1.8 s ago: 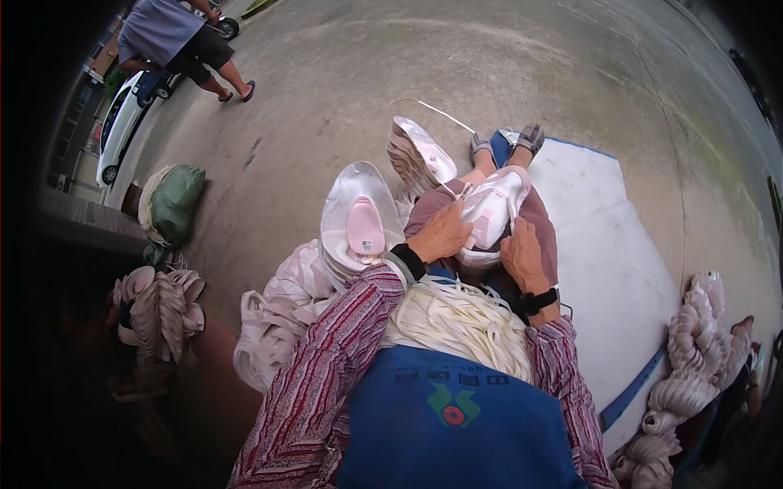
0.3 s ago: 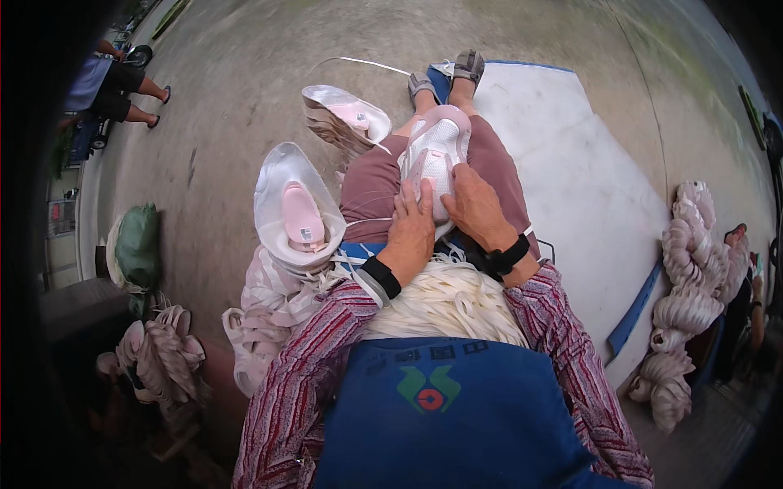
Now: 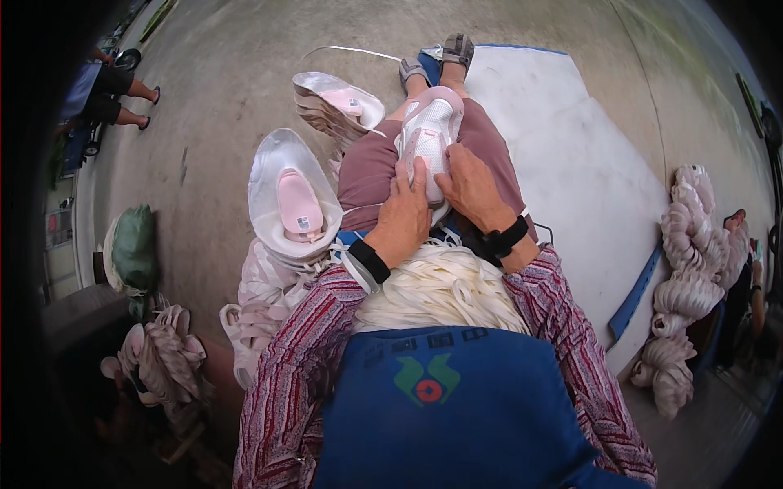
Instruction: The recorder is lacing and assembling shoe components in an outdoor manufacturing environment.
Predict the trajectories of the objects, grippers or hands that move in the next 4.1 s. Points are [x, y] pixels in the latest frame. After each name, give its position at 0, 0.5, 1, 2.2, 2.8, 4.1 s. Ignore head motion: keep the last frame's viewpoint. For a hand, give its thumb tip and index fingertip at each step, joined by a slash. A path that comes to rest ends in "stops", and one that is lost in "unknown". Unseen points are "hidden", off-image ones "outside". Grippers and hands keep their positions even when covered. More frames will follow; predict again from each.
left hand: [426, 211]/[418, 160] [407, 196]/[399, 168] [399, 187]/[394, 183] [399, 196]/[394, 184] stops
right hand: [442, 175]/[450, 158] [444, 177]/[450, 154] [710, 242]/[687, 170] unknown

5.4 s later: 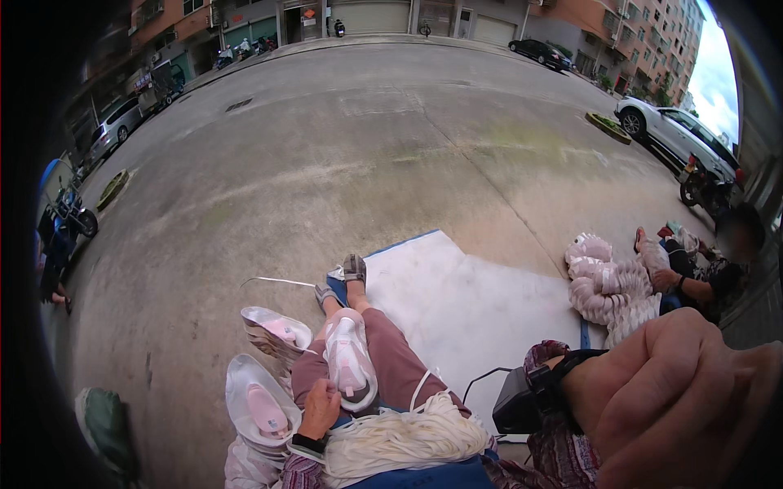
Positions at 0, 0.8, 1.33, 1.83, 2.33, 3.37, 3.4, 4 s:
left hand: [336, 395]/[331, 386] [350, 393]/[341, 387] [351, 392]/[334, 375] [370, 398]/[353, 383] [355, 405]/[347, 396] [421, 463]/[414, 415] [421, 462]/[414, 415] [385, 430]/[375, 399]
right hand: [702, 409]/[718, 379] [419, 391]/[417, 387] [396, 386]/[398, 374] [379, 374]/[388, 373] [448, 383]/[451, 387] [464, 402]/[463, 409] [465, 400]/[463, 408] [497, 369]/[500, 377]

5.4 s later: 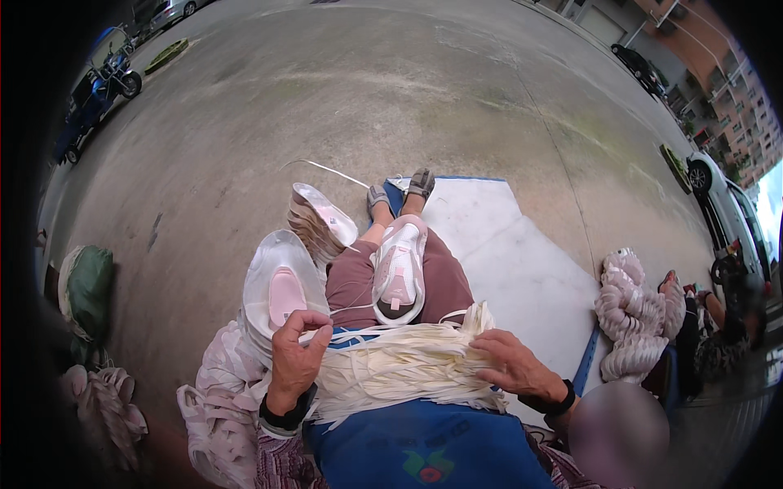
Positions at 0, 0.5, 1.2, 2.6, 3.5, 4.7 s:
bundle of cream shoelaces: [404, 369] [437, 360] [343, 331] [193, 394] [398, 370] [406, 363]
single cream shoelace: hidden hidden hidden [381, 369] [520, 281] [427, 294]
left hand: [322, 326]/[318, 318] [457, 330]/[440, 300] [279, 302]/[308, 268] [131, 429]/[99, 422] [497, 364]/[478, 344] [185, 280]/[202, 268]
right hand: [483, 370]/[478, 341] [478, 306]/[467, 306] [424, 372]/[418, 331] [446, 351]/[442, 345] [545, 217]/[536, 215] [608, 237]/[598, 238]

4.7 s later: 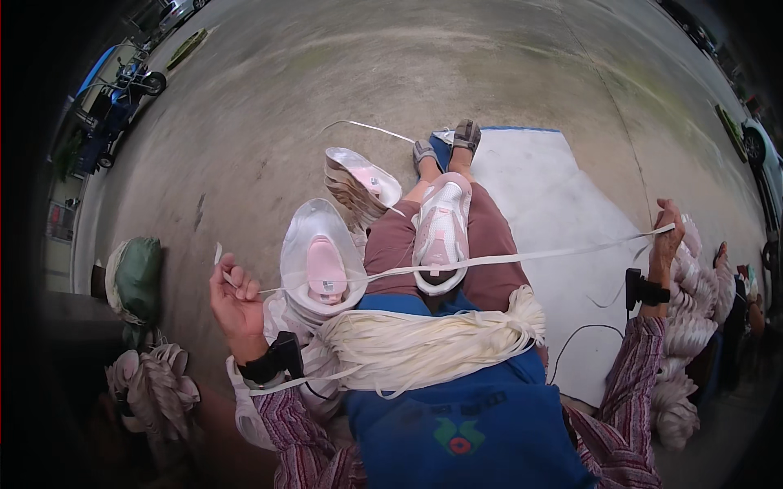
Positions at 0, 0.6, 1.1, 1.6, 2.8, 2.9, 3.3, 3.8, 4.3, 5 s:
single cream shoelace: [459, 264] [426, 273] [415, 289] [424, 283] [475, 261] [475, 261] [472, 263] stops
left hand: [216, 266]/[231, 252] [294, 255]/[315, 256] [239, 276]/[251, 271] [411, 241]/[405, 244] [416, 232]/[410, 231] [421, 234]/[412, 233] [431, 241]/[417, 243] [434, 225]/[418, 226] [444, 220]/[436, 211] [438, 212]/[443, 212]
right hand: [663, 202]/[652, 202] [476, 292]/[477, 298] [558, 272]/[553, 265] [429, 261]/[430, 251] [476, 223]/[476, 222] [474, 224]/[474, 224] [459, 219]/[461, 222] [460, 215]/[461, 214] [458, 219]/[461, 216] [450, 223]/[456, 234]

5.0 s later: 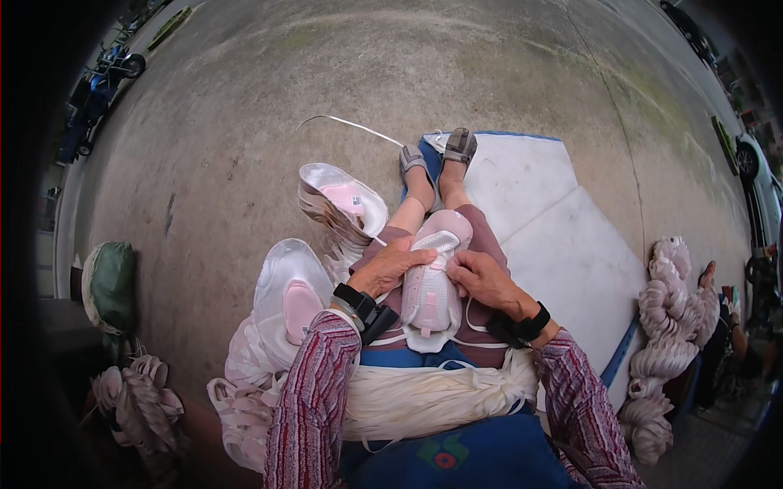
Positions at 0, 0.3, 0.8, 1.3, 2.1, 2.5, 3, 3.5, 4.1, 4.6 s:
single cream shoelace: [466, 315] [466, 317] [468, 317] [467, 317] [471, 343] [471, 343] [441, 262] stops
left hand: [436, 252]/[440, 247] [438, 251]/[444, 245] [438, 253]/[445, 247] [435, 253]/[441, 246] [437, 251]/[443, 245] [439, 251]/[445, 245] [425, 258]/[422, 252] [430, 259]/[429, 252] [427, 256]/[423, 249] [428, 267]/[420, 258]
right hand: [449, 267]/[455, 278] [451, 261]/[457, 267] [446, 268]/[452, 279] [446, 265]/[452, 267] [446, 267]/[447, 262] [444, 263]/[446, 256] [454, 281]/[458, 260] [452, 297]/[460, 270] [451, 293]/[460, 268] [451, 263]/[454, 258]

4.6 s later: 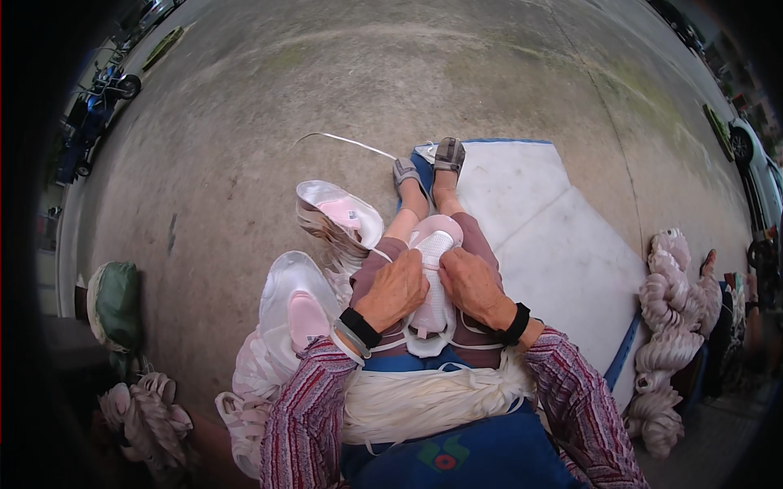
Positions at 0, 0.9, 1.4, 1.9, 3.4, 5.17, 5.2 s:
single cream shoelace: [432, 269] [431, 268] [431, 270] [432, 269] [410, 268] [396, 311] [395, 313]
left hand: [421, 276]/[413, 267] [421, 270]/[417, 262] [422, 269]/[418, 265] [422, 271]/[420, 265] [403, 269]/[399, 269] [376, 313]/[385, 303] [374, 314]/[382, 304]
right hand: [443, 271]/[446, 265] [442, 269]/[444, 265] [441, 270]/[441, 268] [441, 268]/[443, 267] [432, 286]/[441, 271] [411, 306]/[402, 300] [411, 307]/[402, 302]

